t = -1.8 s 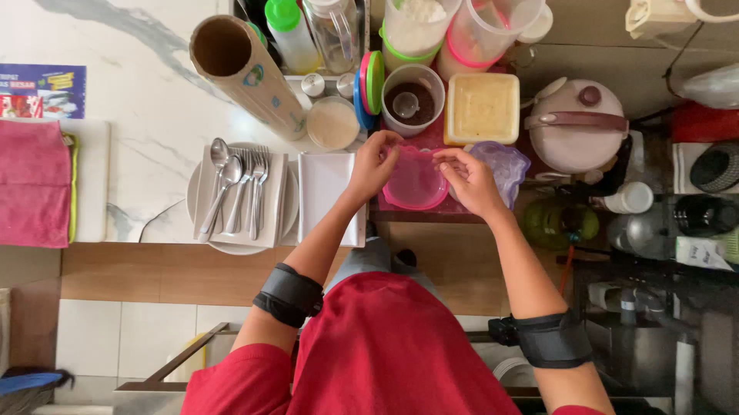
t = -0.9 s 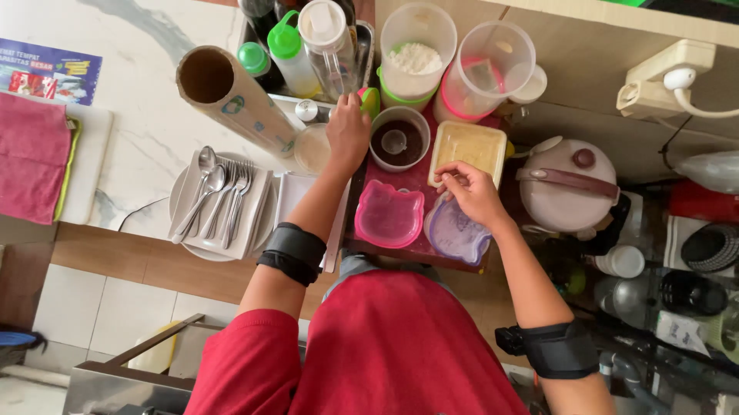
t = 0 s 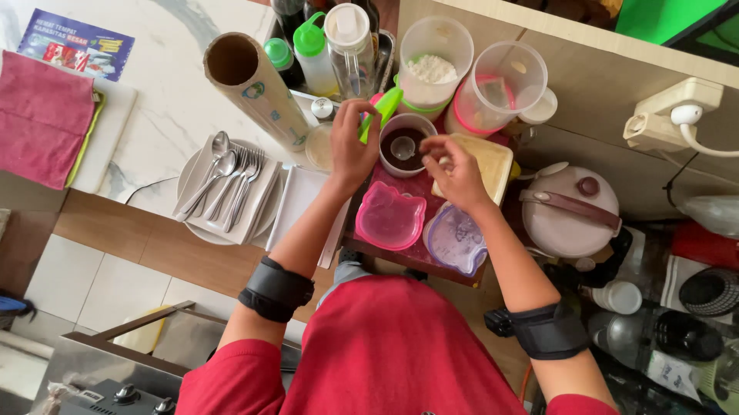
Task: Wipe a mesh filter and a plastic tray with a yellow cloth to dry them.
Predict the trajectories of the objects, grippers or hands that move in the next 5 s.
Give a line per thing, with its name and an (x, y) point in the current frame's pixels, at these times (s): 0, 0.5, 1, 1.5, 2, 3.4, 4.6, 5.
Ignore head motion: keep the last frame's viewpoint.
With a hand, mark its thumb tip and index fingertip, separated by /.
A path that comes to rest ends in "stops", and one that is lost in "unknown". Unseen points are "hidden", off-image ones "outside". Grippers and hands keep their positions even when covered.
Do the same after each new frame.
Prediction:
round green lid: (383, 112) (412, 140) (487, 168) (494, 173) (524, 147) (458, 152) (461, 143) (455, 141)
clear tub of white flour: (433, 63) (433, 63) (434, 67) (436, 68) (426, 129) (438, 162) (444, 157) (444, 160)
left hand: (376, 117)/(371, 111) (397, 134)/(390, 113) (445, 105)/(394, 49) (449, 99)/(405, 44) (430, 173)/(399, 94) (445, 200)/(425, 120) (449, 195)/(426, 107) (429, 159)/(424, 109)
right hand: (424, 162)/(419, 151) (436, 147)/(439, 135) (511, 182)/(514, 173) (517, 189)/(520, 178) (534, 170)/(539, 142) (455, 166)/(450, 156) (460, 154)/(486, 117) (454, 152)/(478, 117)

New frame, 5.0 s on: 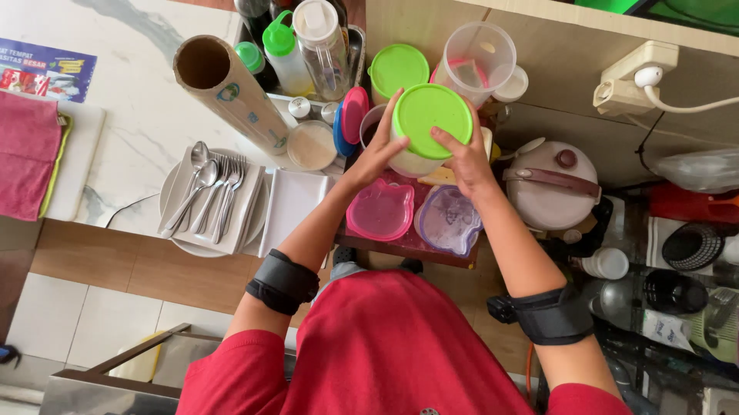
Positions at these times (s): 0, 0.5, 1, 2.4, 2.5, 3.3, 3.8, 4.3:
round green lid: (433, 120) (419, 92) (413, 92) (397, 55) (397, 50) (404, 36) (414, 32) (414, 32)
clear tub of white flour: (424, 141) (413, 117) (408, 114) (395, 80) (395, 76) (402, 65) (406, 61) (406, 61)
left hand: (409, 140)/(398, 91) (387, 98)/(389, 65) (379, 94)/(383, 65) (368, 61)/(361, 43) (369, 56)/(361, 42) (384, 64)/(367, 47) (342, 87)/(344, 80) (320, 105)/(330, 111)
right hand: (434, 130)/(452, 94) (451, 92)/(448, 73) (430, 96)/(429, 77) (453, 114)/(447, 112) (456, 125)/(452, 121) (431, 137)/(429, 136) (363, 96)/(364, 89) (346, 107)/(350, 104)

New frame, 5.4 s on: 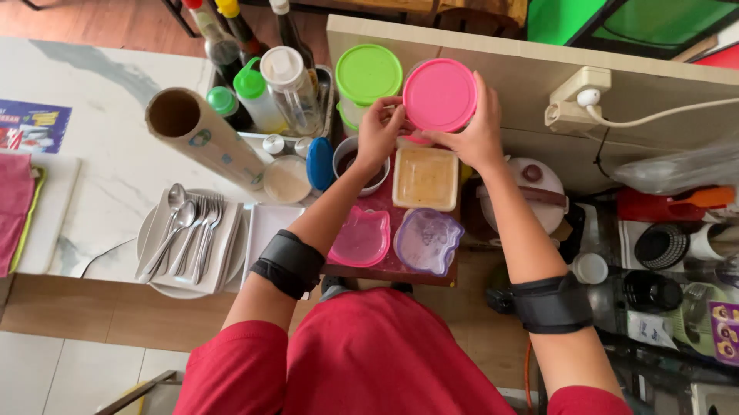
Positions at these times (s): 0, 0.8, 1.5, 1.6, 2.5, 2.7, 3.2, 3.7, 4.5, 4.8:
round blue lid: (320, 164) (320, 164) (320, 164) (320, 164) (320, 164) (320, 164) (320, 164) (325, 165) (324, 145) (337, 150)
left hand: (402, 107)/(403, 100) (415, 109)/(412, 83) (408, 120)/(425, 93) (408, 117)/(425, 92) (409, 124)/(424, 95) (407, 124)/(422, 90) (380, 124)/(381, 111) (316, 159)/(305, 162) (313, 158)/(308, 148) (313, 157)/(315, 146)
right hand: (426, 129)/(474, 72) (424, 121)/(471, 67) (426, 120)/(467, 64) (425, 126)/(472, 61) (418, 121)/(422, 67) (415, 125)/(422, 66) (414, 114)/(419, 67) (417, 124)/(423, 67) (372, 148)/(373, 140) (340, 150)/(337, 121)

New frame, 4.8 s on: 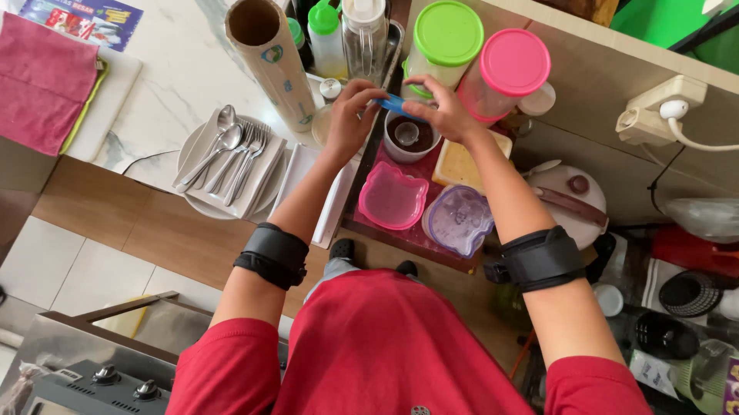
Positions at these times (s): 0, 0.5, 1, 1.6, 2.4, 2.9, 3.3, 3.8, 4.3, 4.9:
round blue lid: (398, 107) (406, 115) (410, 124) (411, 123) (419, 121) (419, 122) (416, 129) (416, 135) (415, 125) (420, 121)
clear tub of dark brown powder: (411, 135) (411, 135) (411, 135) (411, 135) (411, 135) (411, 135) (410, 150) (411, 153) (408, 147) (413, 144)
left hand: (378, 104)/(384, 93) (379, 116)/(388, 105) (381, 127)/(381, 111) (394, 122)/(391, 111) (395, 124)/(406, 98) (397, 123)/(406, 100) (398, 113)/(401, 100) (399, 110)/(398, 110) (396, 100)/(395, 98) (404, 92)/(405, 102)
right hand: (407, 104)/(411, 74) (401, 131)/(399, 90) (403, 151)/(424, 90) (394, 150)/(422, 96) (402, 144)/(434, 100) (399, 148)/(435, 102) (429, 125)/(449, 103) (435, 117)/(442, 121) (434, 101)/(418, 108) (440, 99)/(424, 103)

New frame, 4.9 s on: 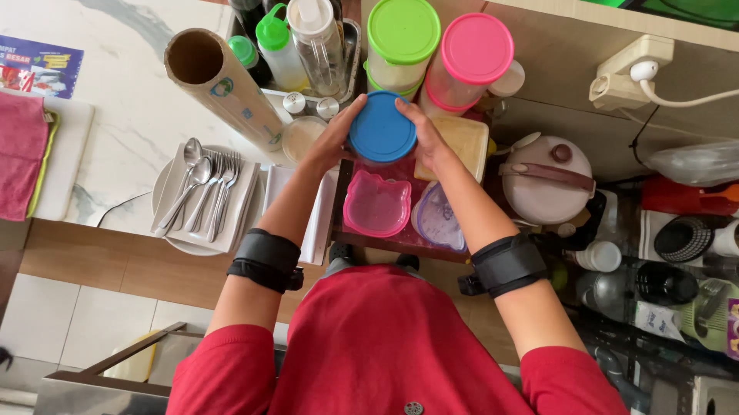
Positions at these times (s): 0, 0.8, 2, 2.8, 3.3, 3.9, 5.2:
round blue lid: (382, 126) (376, 124) (378, 123) (381, 134) (365, 132) stops
clear tub of dark brown powder: (381, 146) (375, 147) (377, 146) (380, 154) (366, 147) stops
translucent pink cat-shaped lid: (376, 204) (376, 204) (376, 204) (376, 204) (385, 204) (386, 168) (365, 208)
left hand: (361, 98)/(365, 104) (350, 98)/(364, 106) (359, 108)/(362, 108) (357, 137)/(348, 130) (360, 164)/(356, 159) (343, 193)/(344, 160) (348, 235)/(373, 176)
right hand: (399, 98)/(384, 103) (384, 115)/(384, 105) (396, 117)/(392, 107) (399, 176)/(407, 164) (401, 187)/(403, 180) (413, 162)/(412, 160) (374, 240)/(377, 176)

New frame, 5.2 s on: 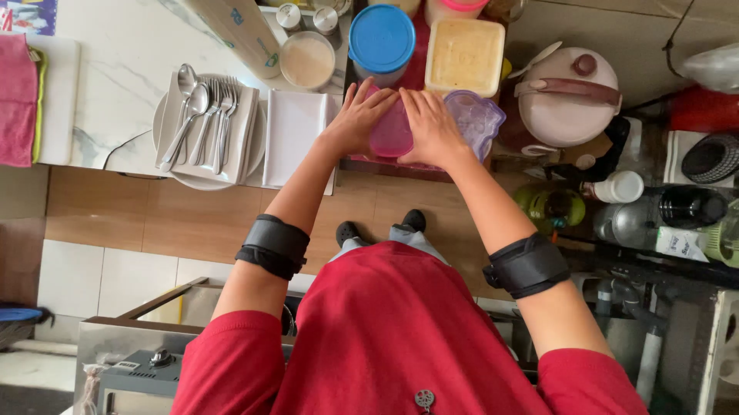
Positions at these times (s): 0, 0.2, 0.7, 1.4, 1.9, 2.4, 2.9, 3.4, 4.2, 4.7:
translucent purple cat-shaped lid: (473, 122) (473, 122) (473, 122) (473, 122) (473, 122) (473, 122) (473, 122) (473, 122) (468, 135) (501, 123)
left hand: (373, 162)/(397, 92) (370, 166)/(393, 94) (373, 164)/(393, 96) (368, 169)/(392, 101) (373, 168)/(383, 97) (373, 170)/(385, 101) (373, 169)/(386, 100) (373, 170)/(387, 102) (372, 170)/(390, 99) (386, 183)/(395, 96)
right hand: (400, 163)/(402, 89) (401, 161)/(401, 91) (408, 165)/(399, 95) (403, 168)/(397, 96) (391, 170)/(396, 93) (389, 168)/(394, 98) (390, 168)/(394, 98) (387, 168)/(394, 96) (423, 170)/(433, 99) (454, 144)/(492, 90)

